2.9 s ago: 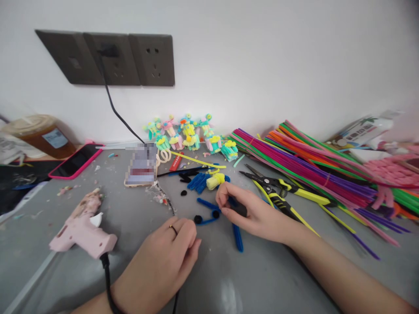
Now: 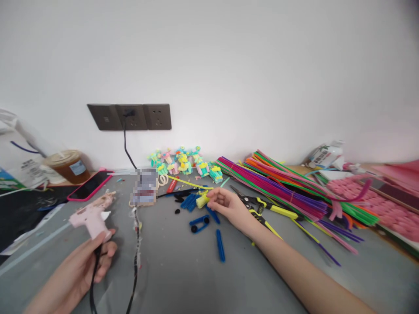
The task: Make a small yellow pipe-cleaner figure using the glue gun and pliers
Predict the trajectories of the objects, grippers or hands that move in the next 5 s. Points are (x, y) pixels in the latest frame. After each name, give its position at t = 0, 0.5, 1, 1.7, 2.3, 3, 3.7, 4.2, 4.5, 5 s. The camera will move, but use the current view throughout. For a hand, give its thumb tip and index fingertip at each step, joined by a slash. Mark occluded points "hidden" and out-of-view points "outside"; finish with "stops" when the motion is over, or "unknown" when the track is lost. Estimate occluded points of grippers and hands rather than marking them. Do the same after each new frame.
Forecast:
left hand: (113, 234)/(116, 234) (105, 236)/(98, 258) unknown
right hand: (206, 203)/(208, 198) (208, 202)/(210, 196) (216, 196)/(216, 190) (213, 197)/(210, 201) (209, 219)/(209, 220) (215, 197)/(221, 211) (267, 169)/(263, 185) (233, 178)/(237, 185) (220, 191)/(229, 206) (222, 189)/(221, 183)

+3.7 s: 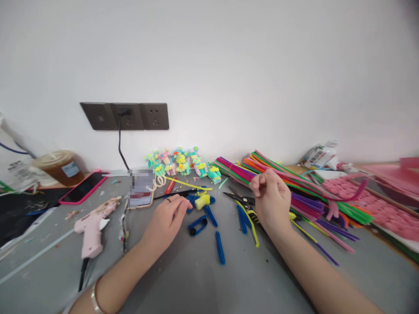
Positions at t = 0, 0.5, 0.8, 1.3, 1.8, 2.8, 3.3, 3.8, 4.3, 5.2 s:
short black pipe-cleaner piece: (177, 202) (177, 202) (177, 202) (175, 202) (176, 199) (194, 203) (193, 204) (194, 208) (193, 205) (192, 200)
left hand: (186, 201)/(192, 211) (171, 190)/(181, 194) (166, 187)/(174, 192) (170, 206)/(178, 198) (184, 198)/(179, 198) (198, 207)/(194, 209) (198, 210)/(189, 214) (198, 210)/(190, 218) (198, 209)/(197, 207) (188, 203)/(188, 204)
right hand: (267, 170)/(263, 186) (232, 179)/(237, 187) (219, 192)/(228, 208) (221, 191)/(220, 185) (218, 189)/(214, 185) (193, 204)/(190, 200) (194, 203)/(190, 200) (193, 204)/(193, 203) stops

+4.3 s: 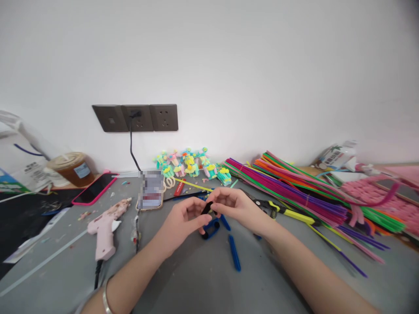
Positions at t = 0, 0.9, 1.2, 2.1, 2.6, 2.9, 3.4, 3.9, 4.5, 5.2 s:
left hand: (213, 213)/(210, 210) (201, 206)/(201, 207) (203, 208)/(198, 212) (215, 214)/(208, 223) (209, 207)/(204, 211) (208, 207)/(205, 208) (202, 200)/(198, 202) (202, 199)/(197, 201) (202, 200)/(200, 202) (203, 202)/(201, 206)
right hand: (208, 206)/(208, 204) (207, 206)/(208, 204) (205, 205)/(208, 204) (209, 217)/(209, 217) (204, 211)/(209, 205) (201, 213)/(210, 207) (202, 206)/(206, 205) (203, 204)/(205, 205) stops

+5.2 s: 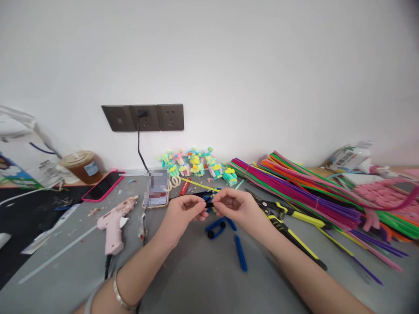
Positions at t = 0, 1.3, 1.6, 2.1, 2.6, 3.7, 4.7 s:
pink hot glue gun: (114, 222) (109, 199) (181, 183) (225, 195) (218, 200) stops
short black pipe-cleaner piece: (209, 204) hidden (160, 252) (176, 192) (179, 196) stops
right hand: (211, 203)/(213, 204) (110, 235)/(119, 213) (176, 210)/(179, 208) (225, 194)/(212, 205) (220, 201)/(210, 221) (214, 209)/(211, 222) (217, 209)/(208, 219)

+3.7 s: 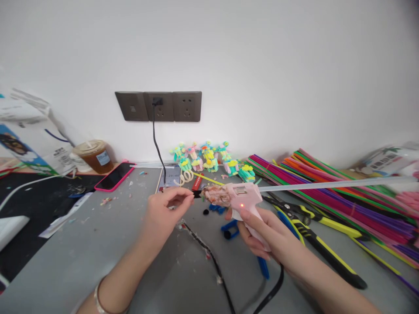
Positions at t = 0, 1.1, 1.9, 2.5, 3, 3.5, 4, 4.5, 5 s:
pink hot glue gun: (242, 201) (245, 202) (260, 186) (207, 141) (84, 170) (82, 165) (75, 205) (78, 236) (88, 235)
short black pipe-cleaner piece: (197, 194) (195, 194) (194, 193) (199, 199) (200, 204) (204, 207) (208, 214) stops
left hand: (189, 197)/(192, 199) (190, 195)/(190, 196) (190, 191)/(189, 194) (196, 198)/(195, 201) (198, 200)/(197, 204) (202, 204)/(199, 208) (205, 211)/(203, 215) (207, 211)/(204, 213) unknown
right hand: (238, 209)/(230, 222) (242, 209)/(227, 218) (258, 190)/(235, 197) (205, 143)/(206, 172) (83, 194)/(116, 174) (77, 190)/(109, 173) (76, 230)/(99, 189) (87, 252)/(96, 216) (199, 199)/(194, 203)

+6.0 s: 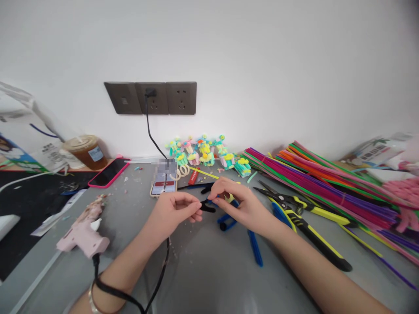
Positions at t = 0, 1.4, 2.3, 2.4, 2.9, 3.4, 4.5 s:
right hand: (214, 197)/(211, 203) (215, 201)/(209, 209) stops

